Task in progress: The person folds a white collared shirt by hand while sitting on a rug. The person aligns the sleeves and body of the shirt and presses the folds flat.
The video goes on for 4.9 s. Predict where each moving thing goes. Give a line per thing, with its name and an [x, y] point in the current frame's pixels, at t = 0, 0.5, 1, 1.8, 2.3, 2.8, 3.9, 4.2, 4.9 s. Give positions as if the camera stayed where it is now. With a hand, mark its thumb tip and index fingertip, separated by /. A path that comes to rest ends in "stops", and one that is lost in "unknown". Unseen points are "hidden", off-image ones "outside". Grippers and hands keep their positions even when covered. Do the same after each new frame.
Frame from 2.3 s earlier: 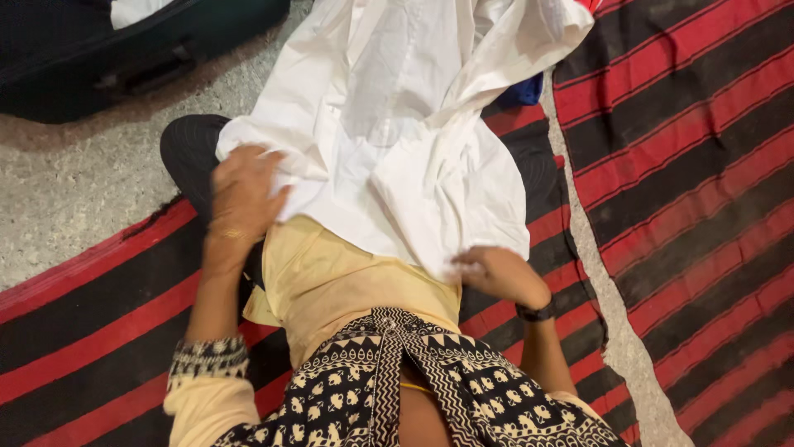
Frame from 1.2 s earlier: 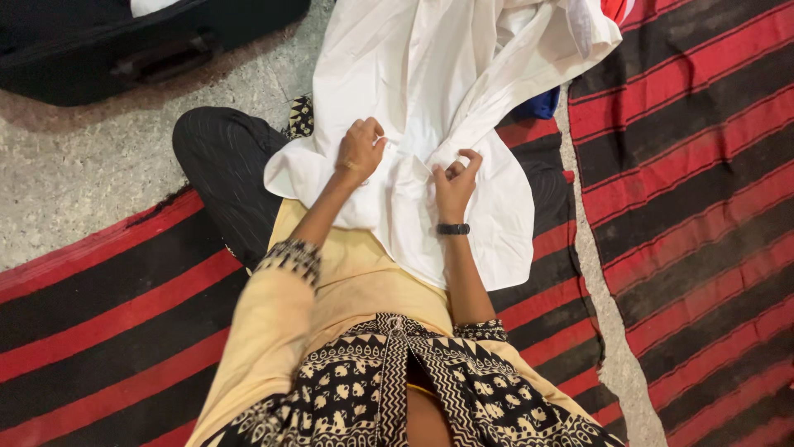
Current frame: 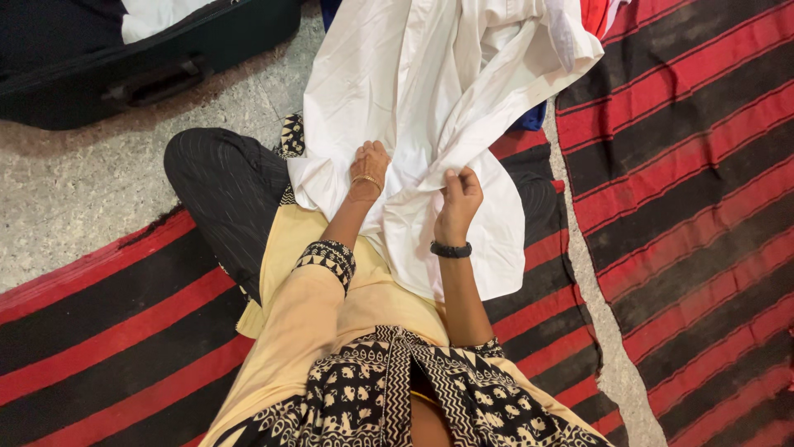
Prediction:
white collared shirt: [422, 99] [428, 101] [426, 102] [428, 101] [430, 111] [427, 112] [413, 117] [407, 118] [417, 126]
left hand: [391, 156]/[380, 148] [401, 156]/[396, 158] [411, 156]/[407, 161] [417, 148]/[410, 151] [421, 205]/[416, 170] [439, 280]/[449, 251] [324, 232]/[328, 231] [346, 256]/[340, 250] [381, 241]/[392, 231]
right hand: [451, 172]/[452, 172] [440, 164]/[448, 154] [421, 164]/[423, 155] [432, 153]/[427, 152] [441, 150]/[441, 154] [460, 134]/[458, 135] [412, 202]/[423, 176] [423, 241]/[427, 213] [478, 261]/[475, 253]

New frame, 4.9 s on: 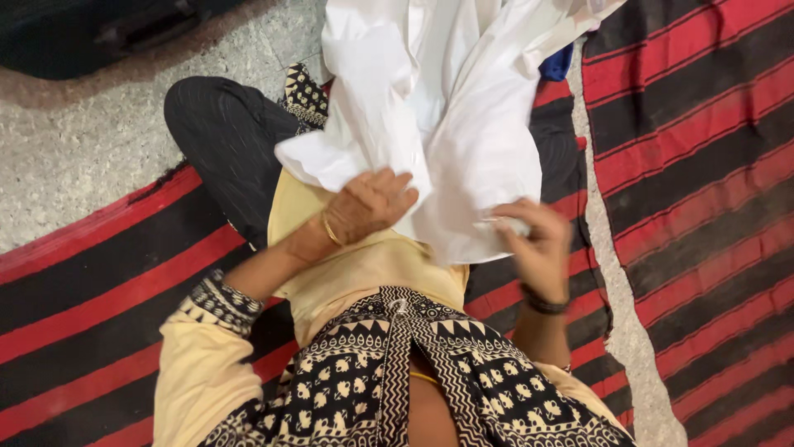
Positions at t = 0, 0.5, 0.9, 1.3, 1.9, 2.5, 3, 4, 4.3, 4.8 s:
white collared shirt: [440, 68] [425, 73] [427, 66] [425, 58] [417, 57] [426, 44] [424, 29] [427, 34] [436, 37] [449, 41]
left hand: [395, 200]/[407, 190] [379, 274]/[393, 258] [398, 193]/[385, 179] [402, 183]/[392, 181] [392, 160]/[391, 161] [398, 162]/[393, 150] [399, 160]/[400, 153] [418, 182]/[434, 143] [426, 191]/[442, 172] [435, 188]/[435, 179]
right hand: [499, 225]/[496, 216] [437, 199]/[443, 191] [430, 186]/[434, 182] [413, 178]/[416, 176] [402, 164]/[403, 161] [399, 172]/[409, 161] [404, 168]/[409, 161] [419, 182]/[419, 177] [439, 190]/[437, 182] [444, 189]/[454, 180]

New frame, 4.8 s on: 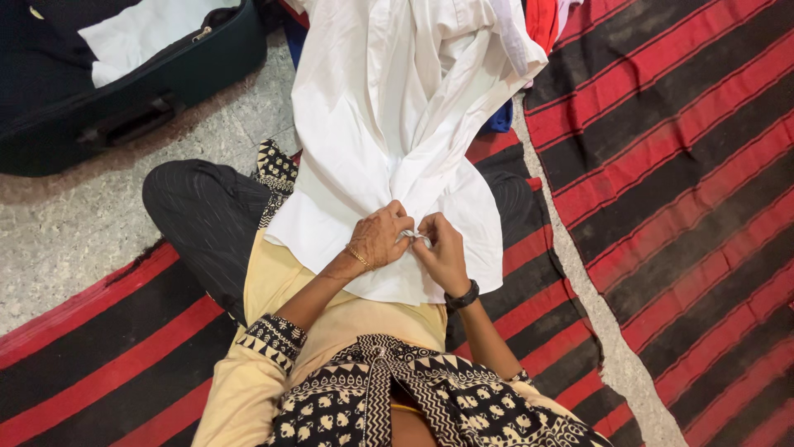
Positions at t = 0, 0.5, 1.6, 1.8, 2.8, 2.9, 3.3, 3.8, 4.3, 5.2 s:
white collared shirt: [399, 118] [402, 120] [396, 119] [396, 114] [398, 115] [397, 121] [393, 128] [382, 139] [385, 143] [388, 133]
left hand: [409, 240]/[407, 232] [393, 251]/[399, 243] [387, 209]/[380, 208] [387, 212]/[383, 205] [382, 170]/[373, 160] [381, 171]/[371, 161] [383, 210]/[383, 195] [391, 290]/[395, 253] [399, 317]/[388, 310] [392, 175]/[373, 166]
right hand: [416, 239]/[424, 230] [429, 219]/[425, 215] [427, 209]/[435, 208] [418, 202]/[424, 202] [420, 213]/[425, 216] [422, 212]/[425, 214] [421, 208]/[423, 207] [415, 206]/[413, 202] [423, 188]/[427, 195] [403, 175]/[411, 179]

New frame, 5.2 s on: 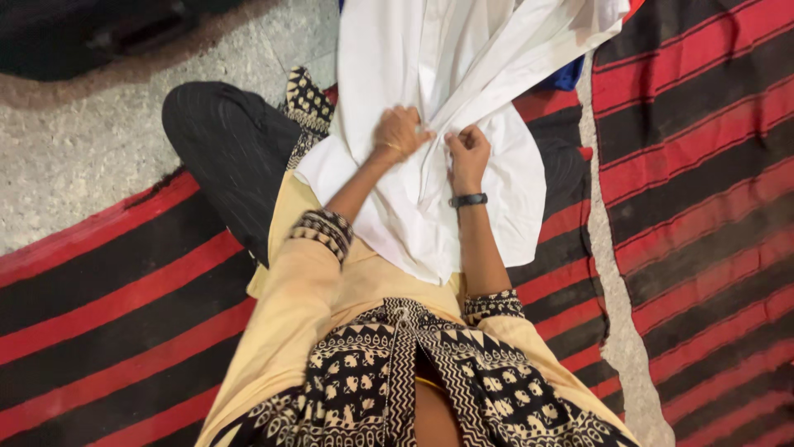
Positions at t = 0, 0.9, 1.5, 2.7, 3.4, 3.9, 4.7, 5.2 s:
white collared shirt: [440, 81] [451, 79] [452, 71] [450, 78] [449, 79] [450, 82] [449, 72] [439, 53]
left hand: [435, 133]/[416, 118] [440, 129]/[441, 131] [440, 125]/[434, 121] [445, 126]/[433, 120] [433, 117]/[429, 118] [431, 114]/[415, 106] [432, 117]/[421, 113] [409, 164]/[400, 158]
right hand: [448, 133]/[457, 140] [449, 139]/[453, 142] [447, 128]/[454, 130] [444, 124]/[448, 130] [437, 129]/[446, 126] [437, 127]/[444, 125] [445, 124]/[445, 124] [458, 129]/[464, 139]

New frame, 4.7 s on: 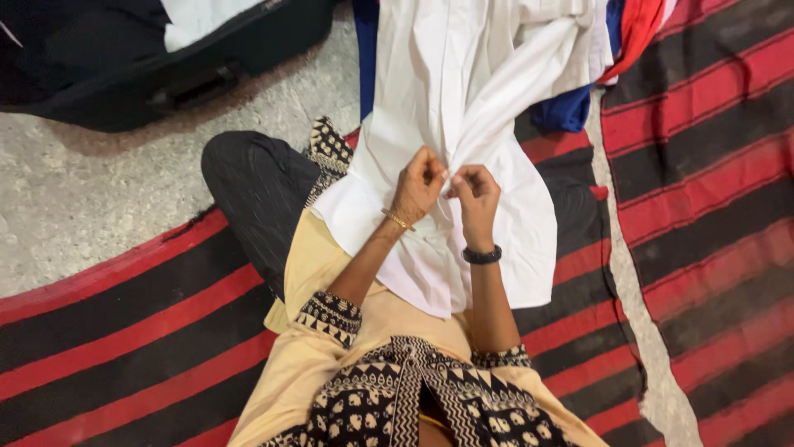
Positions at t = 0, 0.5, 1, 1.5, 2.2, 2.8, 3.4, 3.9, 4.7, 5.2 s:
white collared shirt: [457, 130] [446, 115] [476, 106] [469, 116] [466, 147] [453, 157] [453, 161] [450, 160] [443, 162] [457, 160]
left hand: [445, 170]/[434, 167] [423, 213]/[414, 207] [439, 160]/[444, 148] [452, 140]/[454, 144] [454, 207]/[440, 205] [440, 217]/[435, 215] [434, 217]/[431, 216] [436, 217]/[432, 215] [426, 213]/[424, 214] [440, 241]/[436, 240]
right hand: [456, 176]/[456, 176] [470, 180]/[476, 188] [483, 181]/[483, 183] [471, 186]/[474, 199] [458, 215]/[466, 210] [454, 225]/[457, 219] [449, 232]/[453, 219] [448, 223]/[451, 216] [436, 225]/[438, 215] [491, 203]/[472, 192]

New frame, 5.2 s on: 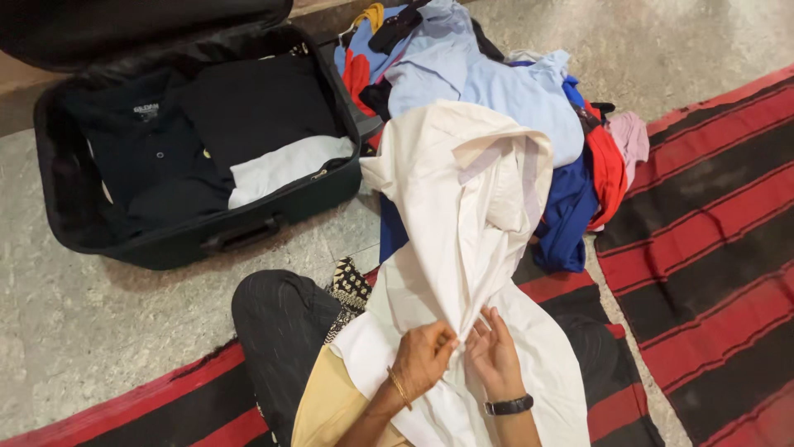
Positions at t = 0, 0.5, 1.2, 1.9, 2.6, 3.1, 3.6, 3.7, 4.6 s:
white collared shirt: [462, 273] [444, 277] [446, 278] [450, 280] [454, 281] [450, 273] [447, 276] stops
left hand: [455, 344]/[451, 344] [421, 328]/[427, 328] [452, 309]/[446, 306] [446, 307]/[443, 302] [456, 316]/[448, 311] [451, 310]/[449, 303] [454, 311]/[448, 294] [452, 309]/[449, 293] [446, 312]/[443, 301]
right hand: [495, 311]/[477, 304] [458, 319]/[471, 291] [452, 331]/[461, 291] [480, 319]/[496, 294] [468, 328]/[482, 298] [463, 322]/[464, 309] [453, 318]/[461, 307] [452, 318]/[460, 307] [454, 318]/[456, 316]

